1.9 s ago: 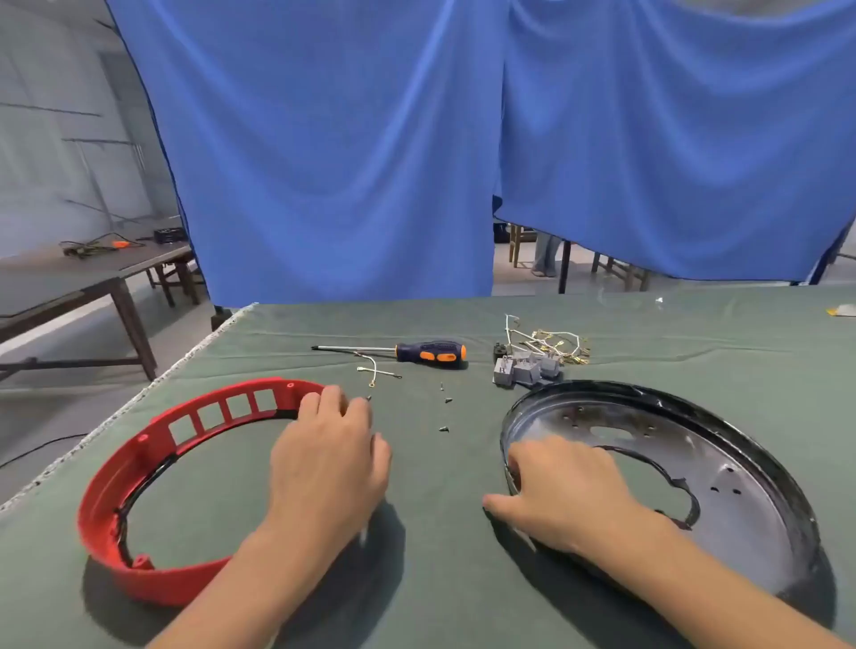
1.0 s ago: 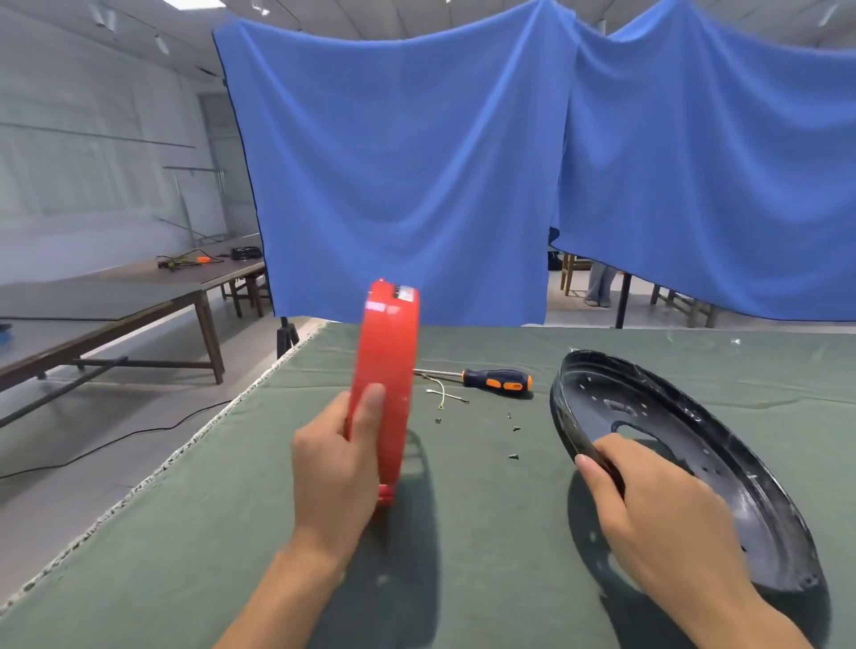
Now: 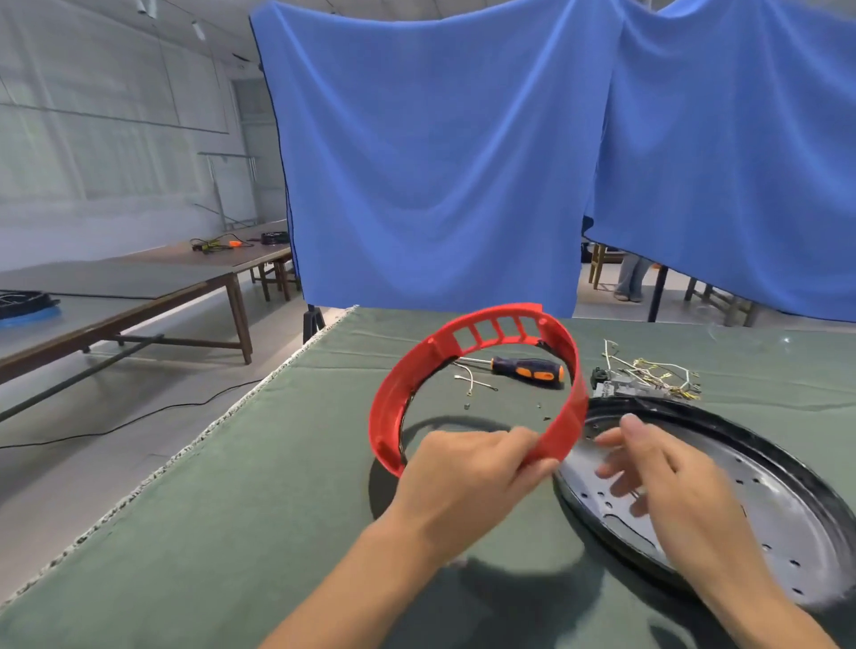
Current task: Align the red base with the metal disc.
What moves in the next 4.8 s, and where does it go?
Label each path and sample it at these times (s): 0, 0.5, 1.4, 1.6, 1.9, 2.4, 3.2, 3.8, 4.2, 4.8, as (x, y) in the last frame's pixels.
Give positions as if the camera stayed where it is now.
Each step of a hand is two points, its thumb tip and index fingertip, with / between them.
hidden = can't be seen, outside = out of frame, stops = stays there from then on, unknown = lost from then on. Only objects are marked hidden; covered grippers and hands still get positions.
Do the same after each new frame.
red plastic ring base: (477, 395) (526, 393) (442, 414) (429, 406) (481, 414) (484, 424) (494, 438) (491, 498) (450, 485) (443, 496)
black-rimmed metal disc: (709, 498) (709, 498) (703, 500) (730, 476) (691, 389) (695, 393) (655, 400) (499, 425) (440, 414) (438, 414)
left hand: (549, 452)/(521, 459) (579, 484)/(557, 463) (369, 383)/(378, 409) (359, 381)/(369, 406) (391, 377)/(409, 403) (393, 394)/(416, 429) (410, 386)/(424, 412) (443, 409)/(451, 428) (365, 454)/(371, 439) (345, 428)/(333, 367)
right hand: (621, 417)/(592, 451) (628, 463)/(621, 479) (570, 505)/(587, 511) (607, 466)/(632, 483) (599, 448)/(602, 458) (628, 436)/(631, 442) (596, 452)/(599, 460) (502, 509)/(505, 515) (545, 432)/(545, 438) (524, 420)/(537, 420)

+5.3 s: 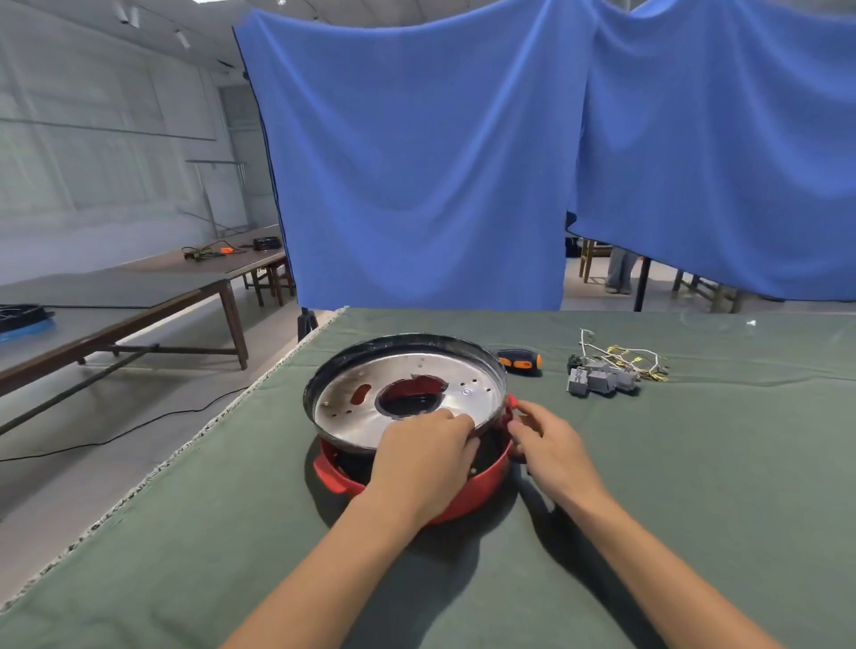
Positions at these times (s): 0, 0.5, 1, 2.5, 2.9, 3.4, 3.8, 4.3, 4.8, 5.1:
red plastic ring base: (415, 468) (390, 455) (390, 455) (400, 394) (406, 378) (423, 367) (429, 371) (440, 388) (434, 395) (434, 401)
black-rimmed metal disc: (407, 395) (374, 394) (383, 385) (427, 370) (438, 354) (471, 356) (490, 364) (507, 362) (519, 360) (518, 361)
left hand: (477, 424)/(464, 425) (441, 447)/(427, 451) (443, 432)/(427, 443) (332, 378)/(337, 342) (360, 352)/(357, 306) (402, 343)/(384, 303) (406, 314)/(400, 301) (373, 357)/(372, 326) (357, 368)/(376, 330) (342, 379)/(372, 343)
right hand: (509, 423)/(499, 403) (526, 407)/(526, 404) (525, 381)/(524, 390) (503, 359)/(521, 370) (539, 291)/(541, 299) (474, 328)/(461, 340) (469, 322)/(460, 348) (484, 318)/(480, 350) (498, 319)/(492, 348) (493, 323)/(488, 351)

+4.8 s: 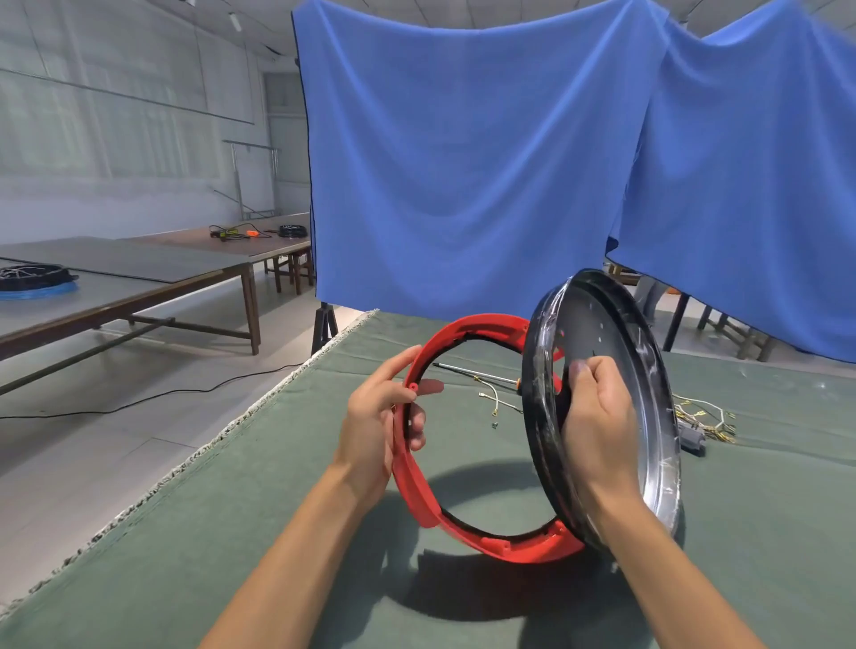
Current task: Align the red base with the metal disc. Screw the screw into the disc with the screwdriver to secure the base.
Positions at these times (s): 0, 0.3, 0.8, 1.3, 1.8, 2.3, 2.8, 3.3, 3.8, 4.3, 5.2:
red plastic ring base: (495, 438) (490, 442) (501, 428) (491, 458) (483, 454) hidden hidden hidden hidden hidden hidden
black-rimmed metal disc: (602, 412) (601, 413) (542, 422) (533, 429) (522, 445) (530, 454) (533, 460) (521, 464) (526, 467) (541, 474) (542, 465)
left hand: (413, 396)/(433, 352) (393, 406)/(425, 365) (431, 394)/(434, 356) (422, 354)/(455, 361) (413, 426)/(429, 378) (417, 414)/(440, 379) (419, 391)/(425, 376) (413, 396)/(439, 387) (415, 412)/(446, 379) (418, 417)/(450, 377) (412, 416)/(444, 402)
right hand: (578, 360)/(571, 394) (572, 363)/(566, 396) (488, 397)/(497, 420) (472, 406)/(485, 422) (467, 406)/(476, 426) (459, 400)/(458, 411) (464, 396)/(460, 412) (456, 409)/(451, 421) (461, 403)/(456, 412) (479, 365)/(497, 419) (439, 392)/(456, 414)

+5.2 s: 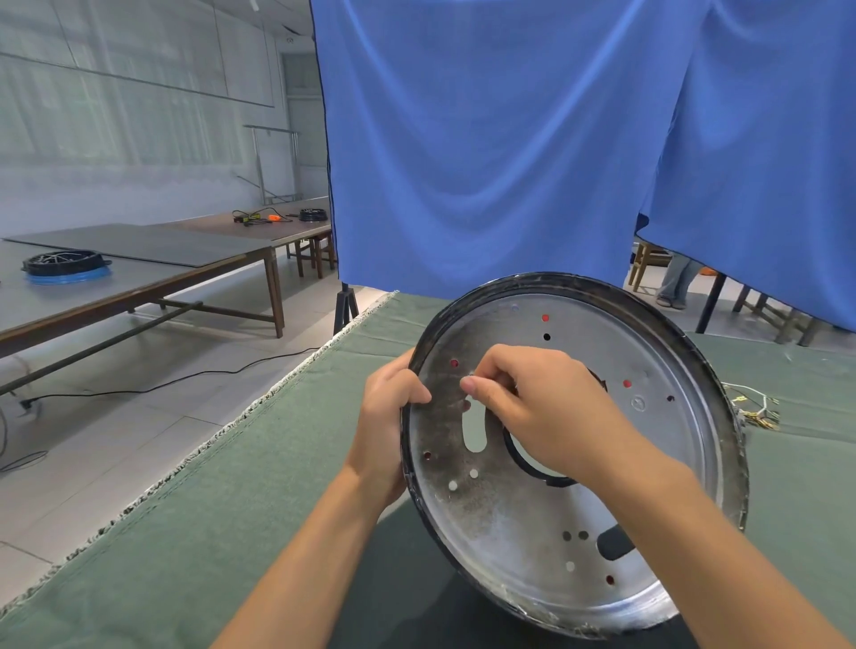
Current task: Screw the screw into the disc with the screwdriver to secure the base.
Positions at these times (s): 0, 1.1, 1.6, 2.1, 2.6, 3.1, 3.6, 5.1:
black-rimmed metal disc: (571, 450) (576, 449) (572, 449) (567, 447) (568, 456) (592, 465) (580, 459) (570, 456)
small screw: (467, 393) (469, 362) (469, 360) (469, 358) (471, 361) (473, 363) (475, 366) hidden
left hand: (433, 397)/(466, 382) (444, 391)/(480, 325) (443, 385)/(482, 320) (441, 382)/(486, 319) (445, 391)/(490, 324) (454, 385)/(496, 334) (446, 375)/(487, 342) (456, 379)/(502, 340)
right hand: (461, 372)/(479, 395) (462, 353)/(492, 371) (466, 359)/(499, 377) (466, 354)/(498, 374) (464, 357)/(495, 374) (479, 352)/(511, 375) (475, 352)/(505, 380) (472, 343)/(491, 372)

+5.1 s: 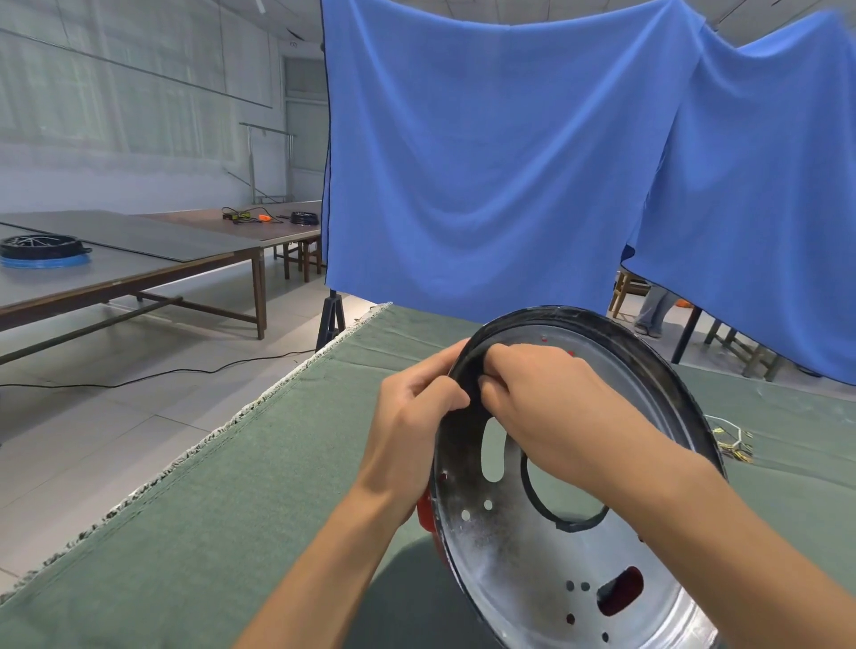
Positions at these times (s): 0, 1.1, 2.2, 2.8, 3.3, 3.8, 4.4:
red plastic ring base: (528, 484) (526, 495) (532, 527) (547, 497) (549, 488) (563, 483) (558, 480)
black-rimmed metal disc: (572, 480) (567, 489) (578, 494) (600, 476) (622, 486) (652, 459) (632, 470)
left hand: (466, 399)/(512, 363) (454, 411)/(487, 397) (444, 406)/(482, 415) (455, 407)/(464, 403) (466, 405)/(492, 402) (475, 391)/(491, 382) (469, 396)/(493, 381)
right hand: (480, 363)/(498, 393) (474, 403)/(489, 404) (471, 404)/(470, 408) (481, 423)/(502, 434) (519, 392)/(554, 425) (543, 334)/(577, 387) (514, 342)/(546, 395)

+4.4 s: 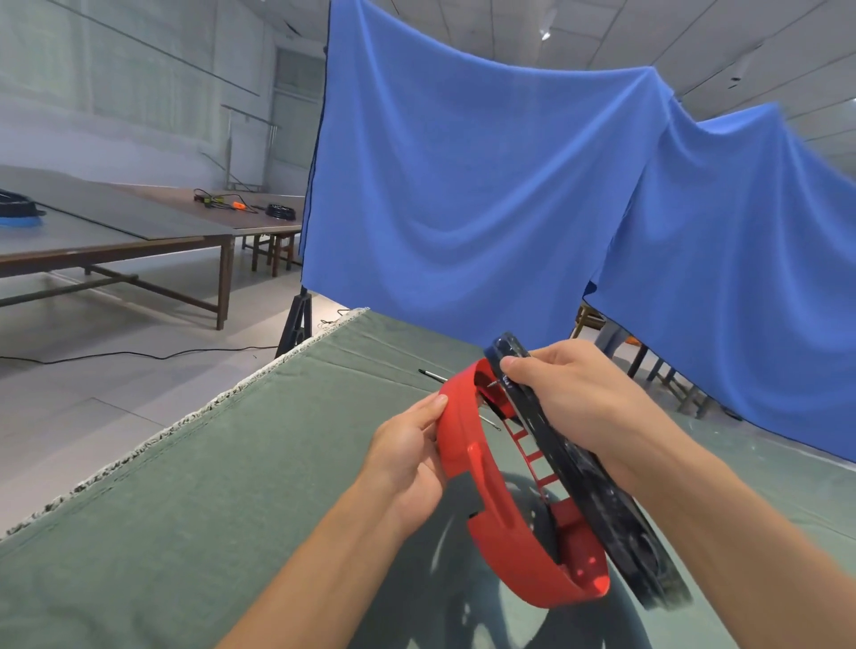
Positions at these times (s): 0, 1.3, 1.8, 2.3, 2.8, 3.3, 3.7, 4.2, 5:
red plastic ring base: (522, 482) (521, 480) (516, 480) (504, 484) (503, 484) (496, 493) (485, 505) (491, 527) (522, 556)
black-rimmed metal disc: (588, 471) (572, 477) (567, 473) (552, 473) (548, 475) (526, 475) (512, 467) (517, 492) (560, 524)
left hand: (450, 401)/(473, 390) (455, 399)/(481, 387) (454, 398)/(492, 399) (453, 395)/(478, 401) (451, 399)/(478, 402) (443, 418)/(450, 419) (415, 413)/(437, 431) (417, 429)/(452, 447) (435, 428)/(432, 451)
right hand: (500, 356)/(524, 403) (492, 351)/(515, 404) (489, 352)/(512, 402) (469, 362)/(492, 412) (466, 381)/(488, 412) (447, 395)/(475, 451) (425, 423)/(411, 422) (424, 443)/(420, 455) (459, 477)/(450, 484)

